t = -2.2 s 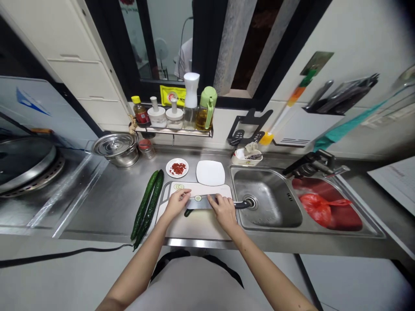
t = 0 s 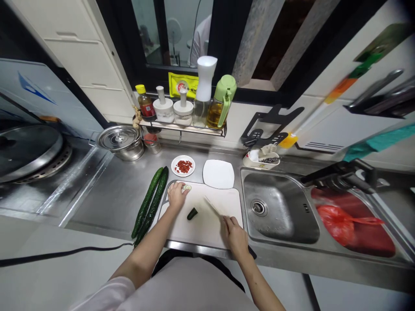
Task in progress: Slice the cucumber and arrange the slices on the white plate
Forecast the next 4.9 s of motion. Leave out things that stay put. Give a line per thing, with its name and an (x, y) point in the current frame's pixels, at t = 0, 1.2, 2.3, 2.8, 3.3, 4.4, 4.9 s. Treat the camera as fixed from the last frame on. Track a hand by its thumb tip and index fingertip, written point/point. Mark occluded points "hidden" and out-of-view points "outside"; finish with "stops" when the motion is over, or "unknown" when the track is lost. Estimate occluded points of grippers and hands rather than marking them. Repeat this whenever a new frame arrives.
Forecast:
kitchen knife with black handle: (223, 220) (224, 218) (207, 218) (205, 220) (205, 219) (203, 217) (202, 216)
left hand: (187, 188)/(185, 186) (185, 188)/(184, 185) (193, 215)/(196, 211) stops
right hand: (225, 221)/(222, 216) (224, 220)/(222, 215) (211, 223)/(211, 224) (209, 225)/(208, 223) (210, 225)/(208, 225) (210, 225)/(206, 223) (207, 225)/(203, 222)

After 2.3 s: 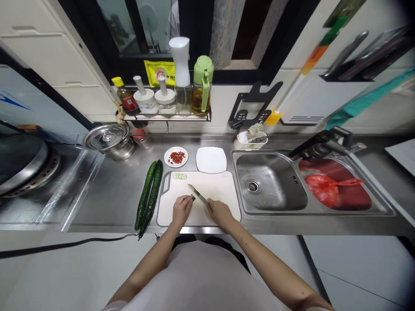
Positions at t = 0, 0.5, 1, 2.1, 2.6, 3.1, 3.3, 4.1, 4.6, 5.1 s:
kitchen knife with black handle: (204, 200) (203, 203) (203, 202) (201, 201) (200, 200) (199, 199) (198, 198) (198, 196) (197, 196) (211, 194)
right hand: (209, 204)/(208, 205) (207, 206)/(206, 206) (207, 206)/(206, 207) (208, 206)/(204, 206) (206, 207)/(202, 205) (204, 205)/(201, 206) (204, 204)/(201, 205) (203, 201)/(199, 202) (202, 201)/(201, 201) (215, 196)/(214, 197)

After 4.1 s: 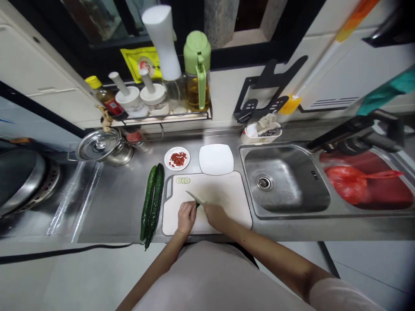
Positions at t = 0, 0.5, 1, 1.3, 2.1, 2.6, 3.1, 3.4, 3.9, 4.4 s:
kitchen knife with black handle: (202, 203) (201, 203) (217, 201) (222, 201) (226, 208) (228, 209) (229, 209) (230, 210) (230, 209) (231, 205)
thin cucumber slice: hidden hidden hidden (206, 198) (206, 209) (207, 205) (189, 184) stops
left hand: (194, 206)/(197, 203) (193, 207)/(197, 203) (190, 206)/(193, 203) (180, 193)/(183, 190) (206, 206)/(207, 203) (206, 203)/(207, 202) (188, 183)/(189, 182) (187, 180)/(189, 180) (186, 179)/(188, 179) (170, 180)/(174, 178)
right hand: (208, 209)/(203, 208) (207, 209)/(206, 208) (220, 205)/(220, 204) (226, 204)/(220, 194) (227, 209)/(219, 202) (230, 210)/(221, 203) (234, 211)/(226, 204) (235, 212)/(228, 204) (235, 211)/(228, 203) (234, 208)/(229, 201)

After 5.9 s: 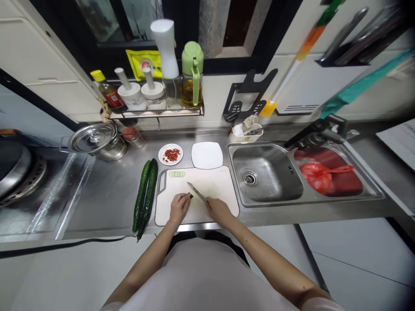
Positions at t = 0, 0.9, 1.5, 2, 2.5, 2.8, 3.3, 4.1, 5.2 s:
kitchen knife with black handle: (205, 200) (201, 201) (199, 199) (200, 199) (199, 198) (199, 198) (197, 197) (211, 191) (217, 195)
left hand: (189, 199)/(191, 194) (188, 199)/(191, 195) (188, 198)/(191, 196) (188, 198)/(191, 195) (189, 198)/(191, 195) (189, 197)/(191, 195) (188, 197)/(191, 195) (170, 185)/(172, 181) (196, 192)/(197, 192)
right hand: (207, 201)/(207, 203) (205, 204)/(204, 204) (203, 204)/(202, 205) (205, 205)/(202, 205) (205, 204)/(202, 204) (205, 203)/(202, 204) (202, 202)/(199, 201) (216, 192)/(206, 184) (218, 196)/(209, 189)

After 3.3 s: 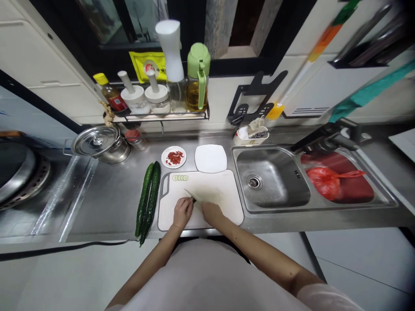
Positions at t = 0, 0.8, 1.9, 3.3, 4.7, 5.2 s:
kitchen knife with black handle: (200, 202) (214, 197) (220, 202) (220, 204) (211, 204) (206, 208)
short cucumber piece: (193, 200) (190, 208) (190, 208) (190, 208) (191, 204) (193, 203)
thin cucumber slice: hidden (198, 195) (200, 201) (187, 178) stops
left hand: (191, 202)/(194, 200) (173, 191)/(175, 186) (199, 198)/(201, 198) (188, 176)/(187, 177) (190, 203)/(193, 199) (190, 203)/(193, 199)
right hand: (205, 207)/(202, 207) (219, 198)/(210, 189) (222, 203)/(213, 195) (223, 205)/(218, 199) (213, 209)/(213, 208) (209, 211)/(208, 210)

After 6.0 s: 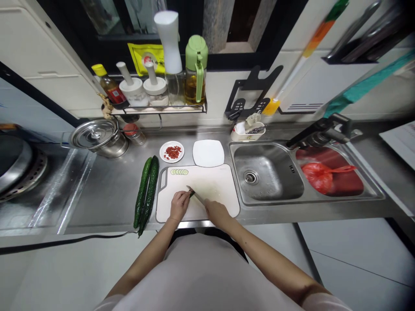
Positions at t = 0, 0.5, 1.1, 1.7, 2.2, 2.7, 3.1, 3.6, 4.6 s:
kitchen knife with black handle: (204, 201) (203, 201) (201, 200) (201, 200) (199, 197) (211, 194) (215, 194) (216, 195) (220, 195)
thin cucumber slice: hidden hidden hidden hidden hidden (193, 185) (193, 190) (193, 193) (189, 172)
left hand: (188, 196)/(191, 192) (188, 195)/(191, 192) (187, 195)/(191, 191) (187, 195)/(191, 191) (187, 195)/(191, 191) (177, 190)/(179, 186) (186, 184)/(188, 182) (194, 192)/(193, 191) (186, 170)/(187, 171)
right hand: (208, 207)/(206, 206) (208, 205)/(205, 204) (208, 205)/(204, 203) (207, 204)/(203, 203) (204, 202)/(201, 200) (215, 196)/(210, 194) (217, 195)/(210, 188) (217, 196)/(210, 189) (223, 197)/(217, 189)

